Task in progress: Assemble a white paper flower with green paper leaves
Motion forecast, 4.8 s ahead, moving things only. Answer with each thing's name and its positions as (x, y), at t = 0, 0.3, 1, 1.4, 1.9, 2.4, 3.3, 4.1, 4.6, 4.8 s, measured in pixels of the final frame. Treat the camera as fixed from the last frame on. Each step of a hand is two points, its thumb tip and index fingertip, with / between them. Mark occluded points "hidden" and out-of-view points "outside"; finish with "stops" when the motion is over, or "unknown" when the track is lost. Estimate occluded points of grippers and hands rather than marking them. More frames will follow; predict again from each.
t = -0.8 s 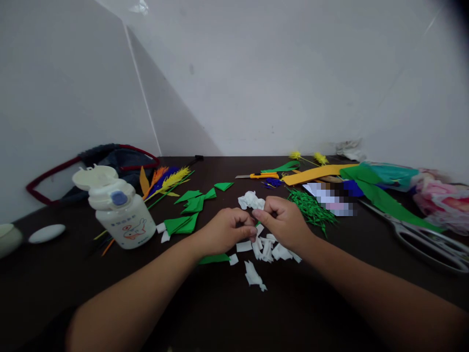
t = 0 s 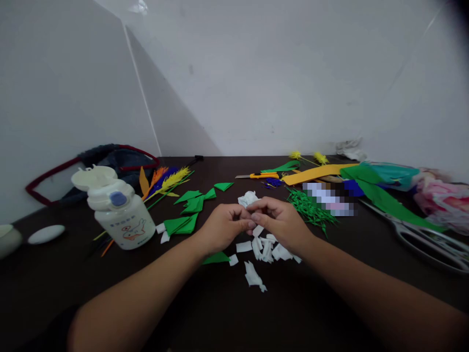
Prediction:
left hand: (255, 223)/(250, 231) (257, 226)/(250, 234) (261, 235)/(251, 229) (257, 227)/(250, 230) (257, 225)/(252, 231) (257, 228)/(251, 230) (255, 224)/(252, 230) (257, 227)/(250, 231) (252, 223)/(250, 226) (251, 223)/(249, 226)
right hand: (253, 216)/(251, 215) (255, 214)/(264, 221) (258, 207)/(274, 220) (253, 213)/(266, 224) (254, 216)/(258, 221) (255, 213)/(268, 223) (256, 216)/(255, 215) (256, 214)/(266, 223) (255, 208)/(271, 221) (257, 208)/(263, 216)

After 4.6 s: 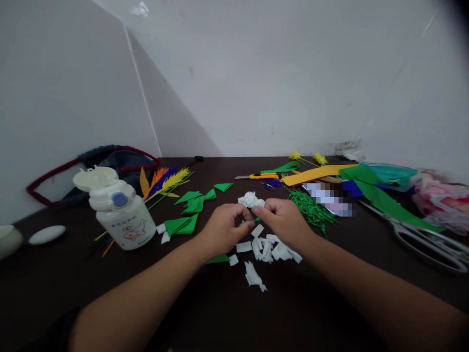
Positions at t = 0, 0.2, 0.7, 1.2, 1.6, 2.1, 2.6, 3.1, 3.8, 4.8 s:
left hand: (253, 223)/(250, 226) (252, 223)/(249, 226) (255, 223)/(252, 228) (252, 223)/(250, 227) (258, 229)/(253, 221) (252, 222)/(249, 227) (253, 223)/(250, 228) (254, 226)/(251, 230) (260, 231)/(256, 226) (255, 226)/(247, 230)
right hand: (255, 209)/(271, 221) (257, 208)/(263, 216) (258, 214)/(258, 215) (264, 204)/(278, 217) (264, 203)/(277, 217) (257, 213)/(257, 213) (258, 212)/(266, 220) (261, 206)/(276, 220) (258, 207)/(272, 221) (257, 212)/(266, 224)

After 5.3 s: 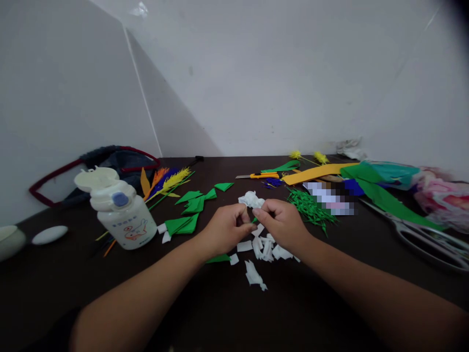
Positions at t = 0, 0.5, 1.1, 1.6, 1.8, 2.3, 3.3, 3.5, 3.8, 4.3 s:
twisted green paper piece: (256, 222) (256, 218) (270, 203) (257, 209) (269, 206) hidden hidden hidden hidden hidden
small white paper piece: (258, 231) (258, 231) (258, 231) (258, 231) (258, 231) (258, 231) (258, 231) (257, 230) (256, 225) (251, 219)
left hand: (255, 226)/(245, 229) (253, 229)/(244, 230) (242, 206)/(244, 214) (245, 212)/(245, 221) (242, 212)/(242, 219) (239, 211)/(240, 217) (240, 226)/(242, 227) (240, 227)/(241, 228) (247, 228)/(247, 222) (253, 224)/(251, 216)
right hand: (256, 212)/(266, 223) (264, 202)/(275, 216) (271, 194)/(278, 208) (263, 200)/(270, 213) (270, 197)/(278, 208) (279, 203)/(275, 202) (263, 222)/(257, 221) (263, 228)/(259, 228) (262, 221)/(261, 223) (257, 217)/(256, 220)

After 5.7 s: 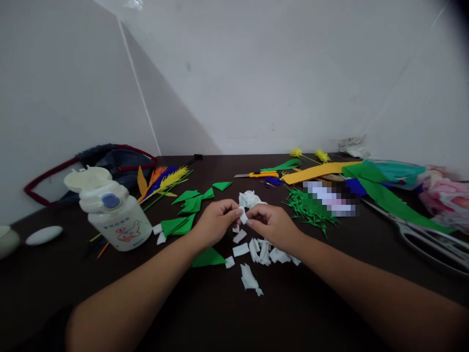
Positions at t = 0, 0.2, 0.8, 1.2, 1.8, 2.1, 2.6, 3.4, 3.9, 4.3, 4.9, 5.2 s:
small white paper piece: (243, 216) (242, 215) (239, 225) (240, 226) (239, 222) (242, 217) (245, 213) (249, 219) (252, 219) (250, 219) (246, 225) (246, 227)
left hand: (243, 211)/(240, 220) (246, 214)/(244, 210) (242, 219)/(242, 222) (245, 222)/(245, 225) (243, 217)/(244, 216) (245, 215)/(245, 211) (241, 211)/(232, 216) (249, 225)/(247, 223) (252, 223)/(251, 222) (250, 227)/(248, 227) stops
right hand: (250, 221)/(247, 222) (250, 221)/(249, 223) (314, 189)/(321, 178) (315, 198)/(327, 186) (306, 185)/(314, 176) (249, 222)/(246, 213) (252, 217)/(253, 220) (254, 227)/(250, 228) (254, 225)/(254, 226) (254, 225)/(253, 227) (248, 230)/(247, 230) (249, 231)/(250, 229)

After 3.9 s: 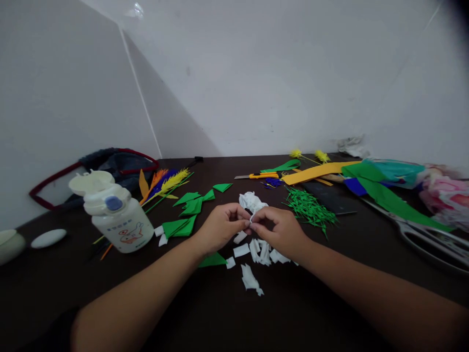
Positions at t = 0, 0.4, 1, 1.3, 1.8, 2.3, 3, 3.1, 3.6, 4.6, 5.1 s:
small white paper piece: (252, 219) (250, 219) (247, 225) (247, 227) (250, 224) (250, 224) (250, 227) (251, 228) (250, 228) (252, 227) (254, 221)
left hand: (252, 223)/(251, 222) (250, 227)/(249, 227) (247, 222)/(245, 228) (249, 224)/(246, 226) (251, 223)/(250, 227) (250, 224)/(249, 229) (248, 230)/(249, 233) (248, 229)/(249, 233) (245, 229)/(247, 233) (244, 233)/(248, 236) (253, 226)/(252, 227)

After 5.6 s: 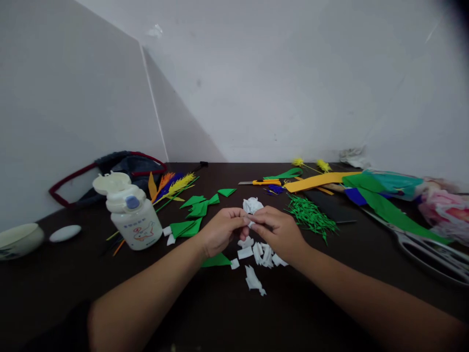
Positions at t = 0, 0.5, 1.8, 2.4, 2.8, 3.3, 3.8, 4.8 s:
small white paper piece: (251, 224) (253, 219) hidden (258, 221) (260, 221) (255, 215) (260, 217) hidden
green paper triangle: (218, 260) (218, 260) (218, 260) (214, 260) (225, 234) (238, 212) (247, 218) (254, 229)
left hand: (250, 221)/(250, 224) (256, 222)/(254, 228) (239, 211)/(240, 218) (213, 262)/(226, 247) (221, 238)/(221, 234) (243, 217)/(237, 217) (250, 212)/(249, 219) (256, 223)/(252, 228)
right hand: (255, 224)/(246, 221) (259, 219)/(249, 219) (259, 228)/(268, 238) (262, 223)/(259, 227) (262, 221)/(269, 230) (261, 218)/(253, 215) (263, 218)/(261, 216) (262, 219)/(262, 221)

